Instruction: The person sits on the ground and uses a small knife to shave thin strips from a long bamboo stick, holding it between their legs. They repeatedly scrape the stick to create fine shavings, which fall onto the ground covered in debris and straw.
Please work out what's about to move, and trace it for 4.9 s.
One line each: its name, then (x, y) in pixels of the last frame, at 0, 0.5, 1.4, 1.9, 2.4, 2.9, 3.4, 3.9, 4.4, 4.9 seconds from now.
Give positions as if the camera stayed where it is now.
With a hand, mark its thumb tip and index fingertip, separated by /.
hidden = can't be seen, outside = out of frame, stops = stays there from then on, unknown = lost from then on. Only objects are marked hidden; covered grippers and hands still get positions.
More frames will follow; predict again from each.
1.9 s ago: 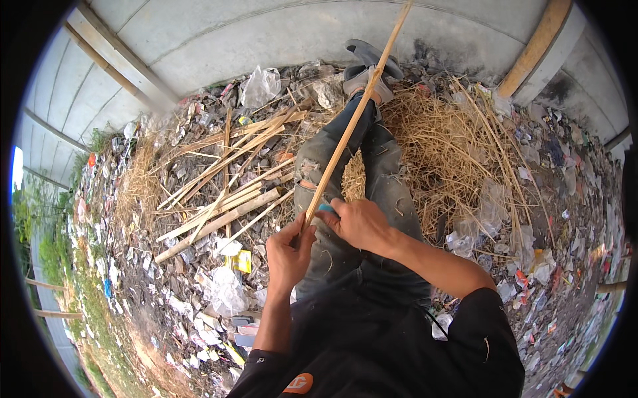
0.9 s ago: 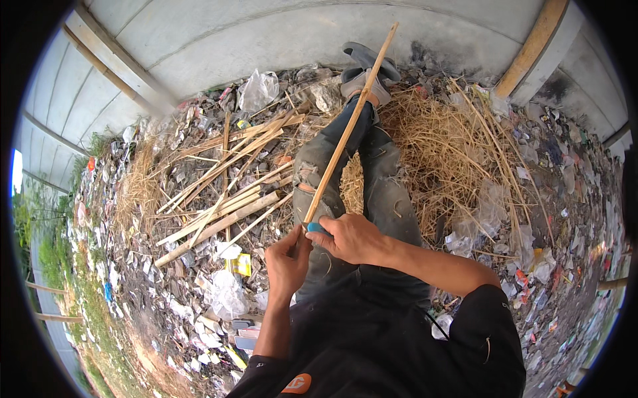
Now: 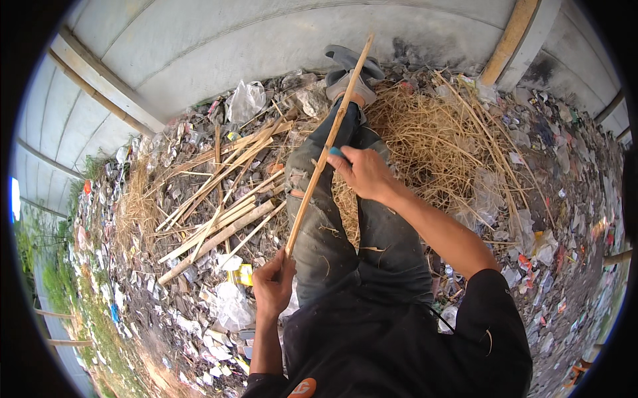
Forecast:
long bamboo stick: (322, 162) (331, 160) (318, 152) (315, 154) (334, 176) (317, 152) (320, 168) (323, 172) (329, 179) (344, 185)
small blue utility knife: (337, 152) (340, 169) (316, 201) (313, 190) (395, 97) (315, 208) (346, 139) (354, 137) (374, 149) (394, 127)
left hand: (292, 263)/(285, 250) (295, 266)/(293, 255) (297, 248)/(298, 239) (292, 254)/(292, 247) (286, 274)/(284, 264) (290, 249)/(285, 236) (284, 265)/(280, 253) (285, 266)/(283, 254) (281, 272)/(277, 260) (278, 280)/(275, 267)
right hand: (331, 158)/(345, 162) (332, 178)/(343, 172) (308, 210)/(318, 203) (304, 198)/(325, 195) (380, 95)/(388, 111) (309, 218)/(329, 214) (336, 141)/(356, 151) (345, 141)/(362, 145) (356, 158)/(359, 136) (371, 134)/(375, 143)

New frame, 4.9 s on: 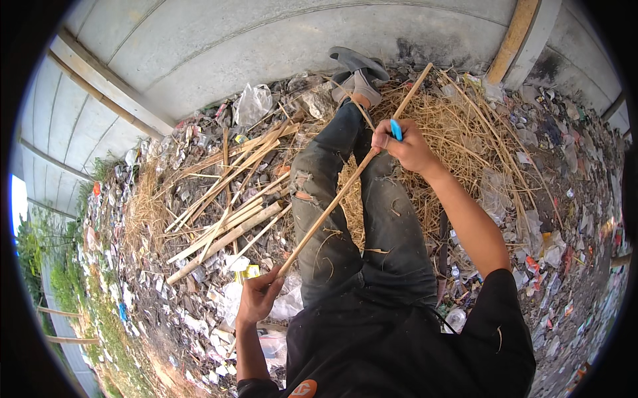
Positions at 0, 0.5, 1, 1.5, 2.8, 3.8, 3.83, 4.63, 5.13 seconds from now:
long bamboo stick: (346, 188) (315, 160) (320, 151) (329, 160) (332, 171) (346, 190) (346, 189) (336, 175) (339, 186)
small blue utility knife: (396, 129) (373, 144) (312, 199) (347, 148) (358, 142) (382, 158) (383, 156) (336, 207) (364, 155)
left hand: (281, 281)/(279, 268) (286, 258)/(285, 249) (293, 244)/(286, 233) (291, 259)/(285, 246) (287, 273)/(283, 257) (286, 280)/(282, 267) (284, 281)/(281, 267) (295, 264)/(300, 263) (294, 271)/(295, 267)
right hand: (373, 136)/(377, 145) (372, 147)/(372, 161) (306, 207)/(324, 202) (338, 155)/(358, 160) (349, 145)/(366, 150) (369, 162)/(368, 156) (369, 161)/(369, 157) (333, 212)/(350, 211) (353, 163)/(368, 168)

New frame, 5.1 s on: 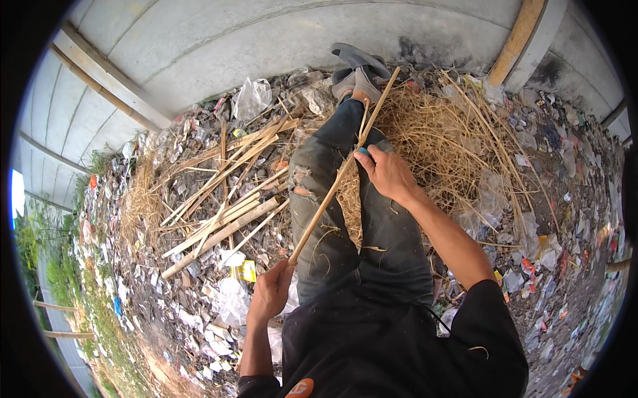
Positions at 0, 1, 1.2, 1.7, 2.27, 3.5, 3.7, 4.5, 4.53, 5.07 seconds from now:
small blue utility knife: (363, 151) (383, 152) (399, 135) (352, 188) (366, 161) (403, 137) (412, 132) (415, 130) (410, 131) (355, 175)
left hand: (291, 267)/(292, 263) (286, 272)/(286, 269) (288, 274)/(292, 273) (295, 269)/(301, 273) (287, 277)/(290, 276) (279, 280)/(282, 280) (279, 279)/(279, 273) (280, 278)/(277, 267) (280, 278)/(278, 266) (317, 235)/(310, 213)
right hand: (352, 159)/(367, 164) (363, 154)/(366, 145) (377, 139)/(378, 142) (348, 190)/(359, 197) (359, 162)/(372, 165) (386, 127)/(385, 135) (386, 129)/(392, 128) (395, 119)/(397, 130) (389, 123)/(392, 133) (331, 171)/(331, 182)

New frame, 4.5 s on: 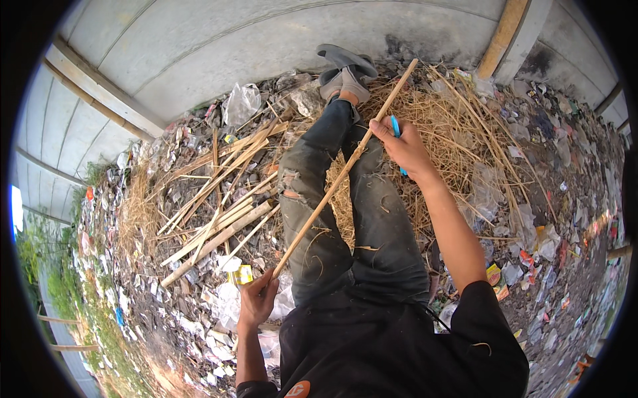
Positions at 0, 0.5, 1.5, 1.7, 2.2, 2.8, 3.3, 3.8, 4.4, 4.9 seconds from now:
long bamboo stick: (337, 184) (319, 176) (310, 205) (308, 211) (297, 221) (303, 224) (299, 218) (302, 241) (292, 226) (299, 243)
small blue utility knife: (396, 129) (342, 176) (321, 209) (321, 209) (370, 123) (343, 152) (336, 177) (353, 148) (334, 156) (366, 131)
left hand: (274, 281)/(271, 269) (308, 237)/(300, 216) (295, 240)/(294, 231) (294, 243)/(294, 233) (280, 257)/(283, 249) (286, 261)/(293, 255) (281, 255)/(292, 253) (282, 271)/(294, 269) (276, 260)/(289, 259) (279, 275)/(291, 275)
right hand: (375, 122)/(378, 132) (317, 173)/(319, 184) (316, 218)/(329, 212) (314, 216)/(329, 209) (362, 127)/(375, 133) (343, 156)/(356, 159) (332, 182)/(345, 183) (347, 151)/(360, 151) (332, 161)/(346, 164) (363, 127)/(374, 132)

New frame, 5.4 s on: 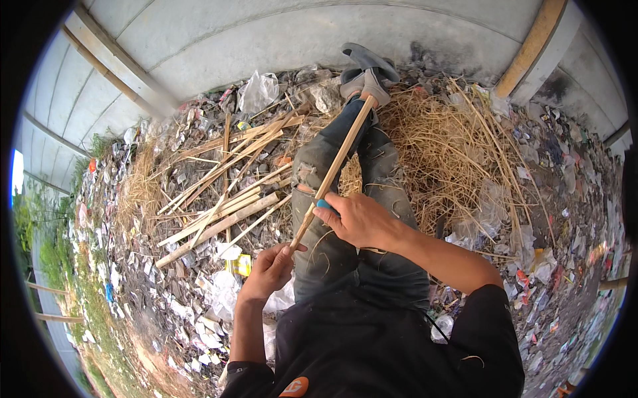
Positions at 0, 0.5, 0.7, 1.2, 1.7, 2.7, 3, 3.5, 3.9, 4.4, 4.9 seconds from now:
long bamboo stick: (312, 213) (298, 256) (283, 238) (310, 219) (307, 231) (312, 223) (307, 258) (317, 222) (309, 258) (314, 221) (307, 225)
small blue utility knife: (324, 205) (326, 205) (326, 205) (327, 206) (394, 132) (331, 207) (331, 213) (330, 223) (428, 121) (329, 212) (354, 192)
left hand: (286, 248)/(302, 252) (272, 285)/(287, 287) (265, 274)/(281, 278) (286, 257)/(302, 263) (281, 269)/(297, 275) (304, 245)/(309, 240) (296, 278)/(301, 269) (310, 248)/(307, 233) (300, 277)/(297, 262) (305, 251)/(305, 232) (297, 250)/(299, 230)
right hand: (321, 206)/(336, 203) (433, 102)/(433, 123) (442, 100)/(442, 120) (329, 201)/(334, 189) (379, 131)/(387, 148) (324, 217)/(340, 212) (421, 114)/(423, 136) (328, 225)/(342, 220) (416, 123)/(419, 137) (329, 211)/(339, 204) (350, 194)/(363, 196)

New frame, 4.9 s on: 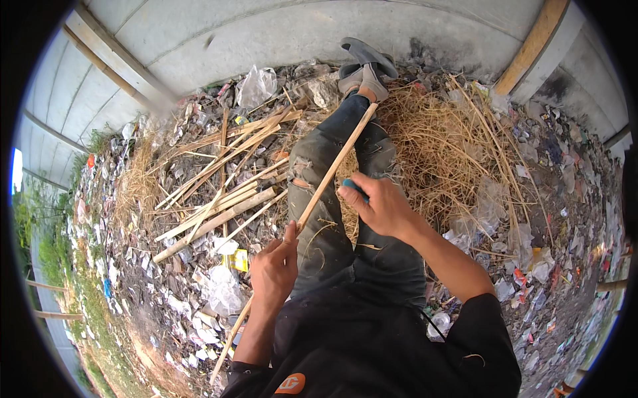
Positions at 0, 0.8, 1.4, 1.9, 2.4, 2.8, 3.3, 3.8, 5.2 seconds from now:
long bamboo stick: (303, 219) (285, 219) (288, 243) (298, 211) (319, 207) (300, 238) (307, 212) (298, 220) (292, 225)
small blue utility knife: (351, 186) (422, 122) (398, 182) (380, 221) (323, 217) (440, 89) (330, 192) (354, 167) (365, 131)
left hand: (293, 244)/(295, 223) (276, 246)/(277, 227) (276, 267)/(277, 249) (291, 237)/(289, 219) (307, 238)/(304, 219) (284, 264)/(285, 246) (293, 247)/(292, 228) (285, 252)/(285, 235) (278, 257)/(280, 247)
right hand: (347, 188)/(361, 191) (417, 126)/(414, 139) (437, 109)/(434, 123) (383, 230)/(389, 222) (322, 222)/(337, 215) (427, 89)/(428, 106) (332, 184)/(350, 185) (353, 170)/(364, 174) (359, 140)/(372, 150)

